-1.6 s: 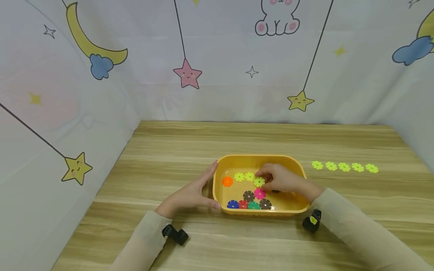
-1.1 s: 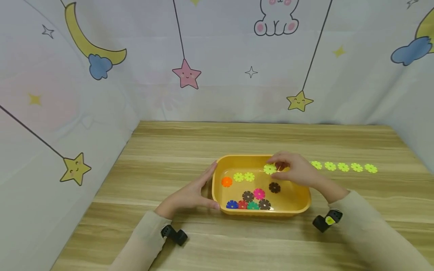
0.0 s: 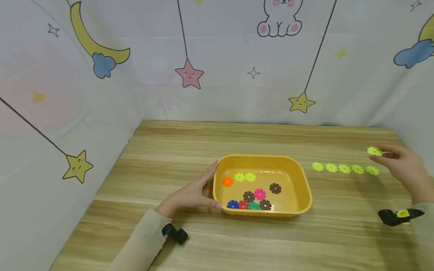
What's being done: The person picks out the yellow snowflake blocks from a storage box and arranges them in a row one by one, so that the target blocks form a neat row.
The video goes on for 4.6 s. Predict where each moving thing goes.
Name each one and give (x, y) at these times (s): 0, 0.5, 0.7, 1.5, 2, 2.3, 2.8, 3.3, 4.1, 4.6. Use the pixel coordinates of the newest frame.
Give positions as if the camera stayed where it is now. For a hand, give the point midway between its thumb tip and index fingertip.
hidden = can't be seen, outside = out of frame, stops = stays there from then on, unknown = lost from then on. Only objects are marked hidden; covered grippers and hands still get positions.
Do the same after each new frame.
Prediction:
yellow snowflake block: (374, 151) (387, 160) (389, 163) (388, 169) stops
right hand: (366, 149) (383, 157) (384, 160) (384, 166) (384, 167) (385, 150) (340, 134) (294, 147) (249, 169) (246, 174)

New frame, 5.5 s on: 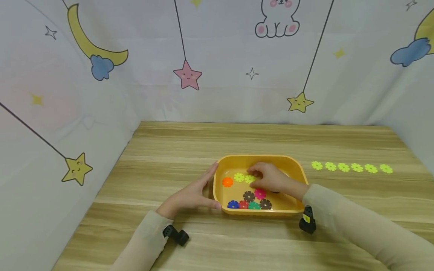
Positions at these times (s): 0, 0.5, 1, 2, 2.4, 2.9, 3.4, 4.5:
yellow snowflake block: (250, 178) (250, 179) (249, 181) (248, 183) (248, 184) (248, 185) (252, 176) (365, 145)
right hand: (245, 178) (244, 179) (244, 180) (244, 183) (244, 185) (244, 186) (248, 177) (358, 145)

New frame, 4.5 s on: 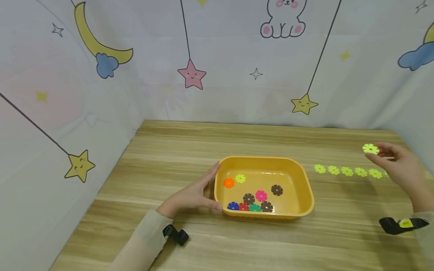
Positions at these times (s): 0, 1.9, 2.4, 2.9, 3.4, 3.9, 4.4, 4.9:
yellow snowflake block: (370, 149) hidden hidden (408, 175) stops

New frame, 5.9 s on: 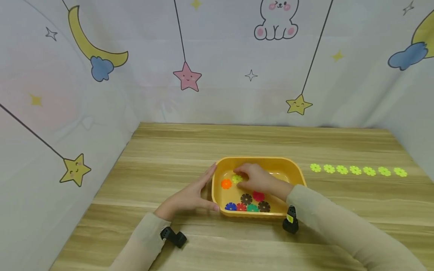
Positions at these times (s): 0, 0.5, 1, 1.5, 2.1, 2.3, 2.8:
yellow snowflake block: (237, 179) (236, 181) (237, 182) (236, 183) (246, 171) (262, 166) (312, 155)
right hand: (231, 178) (230, 181) (229, 182) (229, 184) (240, 171) (256, 166) (305, 155)

